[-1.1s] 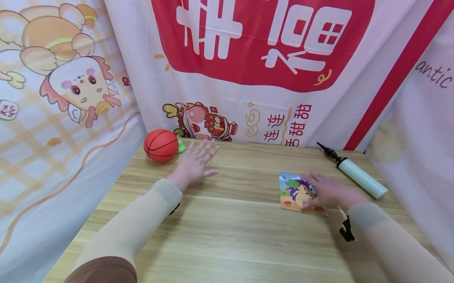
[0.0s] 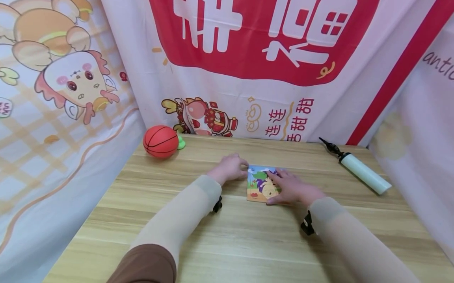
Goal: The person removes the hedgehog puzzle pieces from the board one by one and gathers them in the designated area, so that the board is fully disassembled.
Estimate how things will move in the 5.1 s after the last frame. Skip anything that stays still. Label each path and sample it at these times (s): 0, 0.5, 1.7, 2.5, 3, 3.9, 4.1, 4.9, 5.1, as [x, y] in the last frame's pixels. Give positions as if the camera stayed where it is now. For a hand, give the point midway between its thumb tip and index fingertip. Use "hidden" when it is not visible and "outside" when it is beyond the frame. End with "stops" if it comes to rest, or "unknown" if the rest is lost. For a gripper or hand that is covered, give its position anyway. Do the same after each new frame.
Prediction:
blue and green puzzle piece: [255, 172] [252, 172] [253, 172] [253, 169] [224, 161] [203, 165] [199, 165] stops
left hand: [245, 170] [248, 172] [249, 171] [248, 164] [219, 156] unknown

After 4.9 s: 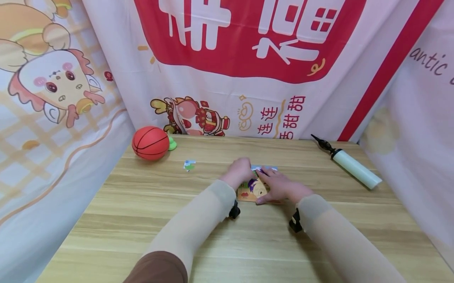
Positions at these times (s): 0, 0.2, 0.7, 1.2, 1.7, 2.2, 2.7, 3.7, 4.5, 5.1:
green and purple puzzle piece: [255, 172] [256, 172] [258, 173] [258, 173] [258, 173] [258, 172] [257, 171] [211, 165] stops
left hand: [249, 172] [250, 172] [250, 172] [251, 174] [251, 173] [251, 169] [248, 166] [200, 161] [235, 164] [262, 177]
right hand: [252, 184] [253, 185] [263, 186] stops

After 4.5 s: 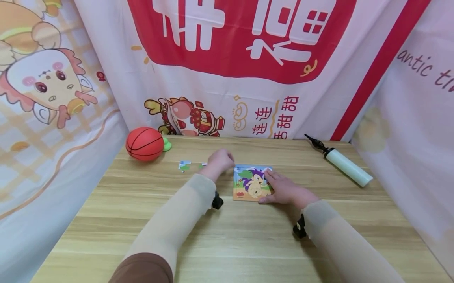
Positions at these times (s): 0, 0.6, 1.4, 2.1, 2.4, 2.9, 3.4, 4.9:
pale blue, purple and red puzzle piece: [265, 171] [265, 171] [268, 171] [267, 168] [250, 161] [227, 161] stops
left hand: [231, 164] [257, 176] [260, 175] [258, 169] [243, 163] [221, 162] [223, 165] [242, 185]

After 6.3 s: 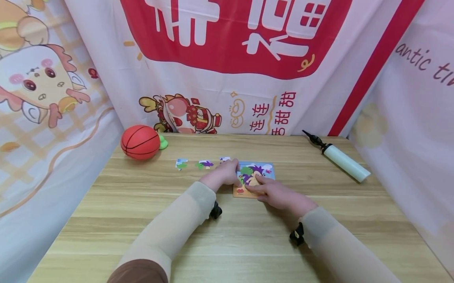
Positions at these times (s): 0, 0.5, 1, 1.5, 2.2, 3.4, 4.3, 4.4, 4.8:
puzzle piece with grass and purple spikes: [243, 179] [244, 179] [245, 179] [245, 177] [233, 174] [173, 184] stops
left hand: [238, 177] [242, 178] [241, 178] [241, 176] [227, 169] [172, 177] [244, 175] [248, 176] [250, 178]

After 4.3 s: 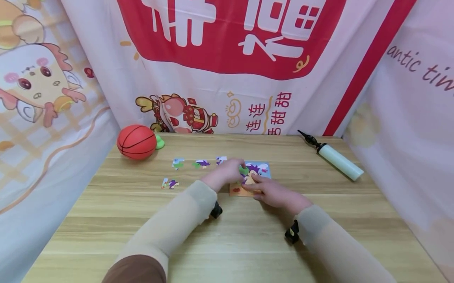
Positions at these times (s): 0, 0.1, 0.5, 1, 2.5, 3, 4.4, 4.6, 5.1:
beige hedgehog face puzzle piece: [250, 178] [250, 178] [251, 177] [252, 177] [226, 168] [199, 178] hidden [199, 186] [199, 186]
left hand: [241, 174] [245, 175] [246, 177] [246, 177] [220, 161] [193, 171] [236, 172] [248, 177] [255, 178]

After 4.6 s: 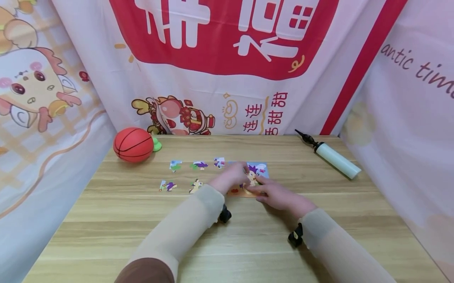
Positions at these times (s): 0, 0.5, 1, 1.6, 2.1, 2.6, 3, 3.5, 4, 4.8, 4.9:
light blue and green puzzle piece with hedgehog nose: hidden [260, 180] [262, 179] [261, 180] [260, 180] [259, 176] [231, 165] [217, 183] [218, 185] hidden hidden
left hand: [246, 178] [253, 178] [254, 177] [252, 174] [252, 175] [250, 170] [225, 161] [211, 176] [212, 178] [231, 187] [231, 188]

